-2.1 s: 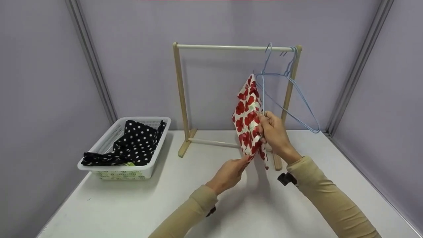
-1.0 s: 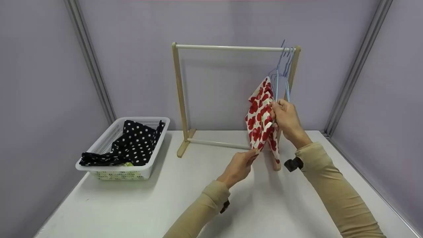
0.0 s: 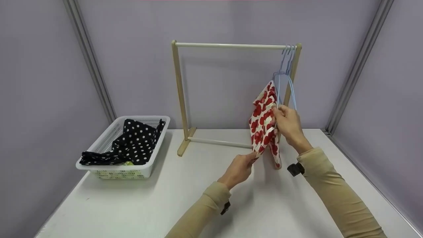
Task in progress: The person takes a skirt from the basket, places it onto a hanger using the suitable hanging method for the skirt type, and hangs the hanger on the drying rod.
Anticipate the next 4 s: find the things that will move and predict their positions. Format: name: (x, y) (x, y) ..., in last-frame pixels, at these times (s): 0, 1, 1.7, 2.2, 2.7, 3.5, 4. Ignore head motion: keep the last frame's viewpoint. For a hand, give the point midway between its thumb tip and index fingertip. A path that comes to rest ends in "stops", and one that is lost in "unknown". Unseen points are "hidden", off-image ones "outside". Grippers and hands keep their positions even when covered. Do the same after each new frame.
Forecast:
left hand: (256, 158) (259, 161) (254, 162) (246, 158) (235, 156) (203, 151) (178, 150)
right hand: (272, 111) (278, 117) (286, 119) (289, 124) (299, 132) (304, 142) (290, 149)

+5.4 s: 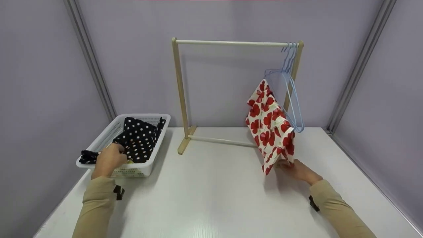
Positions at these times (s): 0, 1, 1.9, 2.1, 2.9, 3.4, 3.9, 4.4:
black polka dot skirt: (135, 140) (135, 140) (133, 128) (137, 126) (152, 138) (166, 142) (190, 165) (197, 164)
left hand: (122, 153) (107, 154) (100, 122) (113, 112) (180, 113) (209, 136) (227, 148) (241, 164)
right hand: (277, 162) (276, 164) (282, 164) (291, 159) (303, 127) (252, 145) (235, 147) (236, 149)

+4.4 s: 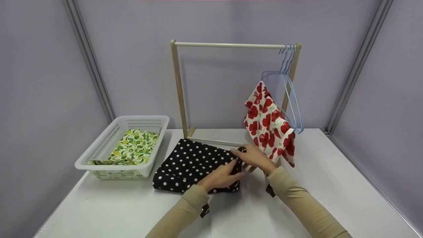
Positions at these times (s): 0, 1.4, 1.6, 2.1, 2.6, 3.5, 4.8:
black polka dot skirt: (196, 166) (222, 145) (219, 135) (222, 135) (223, 143) (228, 160) (223, 165)
left hand: (240, 165) (186, 153) (186, 145) (192, 145) (195, 154) (190, 174) (189, 148)
right hand: (235, 150) (263, 135) (261, 129) (258, 130) (257, 139) (258, 166) (243, 175)

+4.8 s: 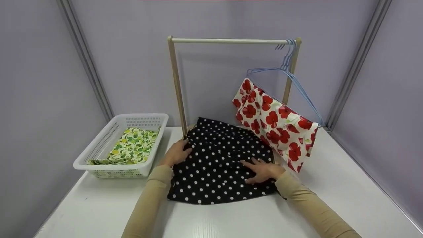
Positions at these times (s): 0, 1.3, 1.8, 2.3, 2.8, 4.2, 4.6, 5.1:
blue wire hanger: (289, 86) (289, 86) (289, 86) (289, 86) (289, 86) (295, 89) (297, 88) (310, 77)
left hand: (188, 146) (209, 182) (215, 186) stops
right hand: (243, 172) (243, 178) (259, 146) (286, 109) (306, 92) (300, 97) (306, 90) (318, 91)

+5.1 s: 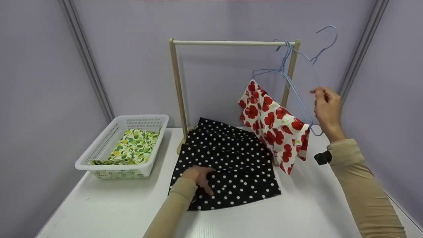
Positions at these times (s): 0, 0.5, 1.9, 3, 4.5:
blue wire hanger: (307, 78) (314, 96) (308, 105) (267, 116) (273, 133)
right hand: (313, 92) (319, 103) (325, 101) (277, 108) (270, 130)

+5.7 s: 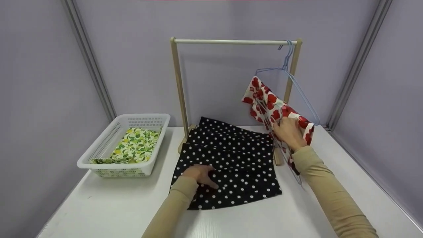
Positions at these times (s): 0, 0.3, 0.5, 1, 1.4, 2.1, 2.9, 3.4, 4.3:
black polka dot skirt: (226, 163) (226, 163) (226, 163) (225, 164) (219, 159) (209, 151) (221, 158) (219, 161) (218, 164)
blue wire hanger: (278, 134) (276, 136) (275, 138) (278, 141) (279, 142) (276, 145) (266, 150) (257, 152) (246, 155)
left hand: (214, 179) (220, 178) (234, 182) (252, 192) (244, 172) (209, 150) (250, 179) (246, 183) (248, 168)
right hand: (277, 126) (275, 126) (272, 127) (274, 129) (275, 132) (273, 132) (259, 133) (253, 135) (248, 159)

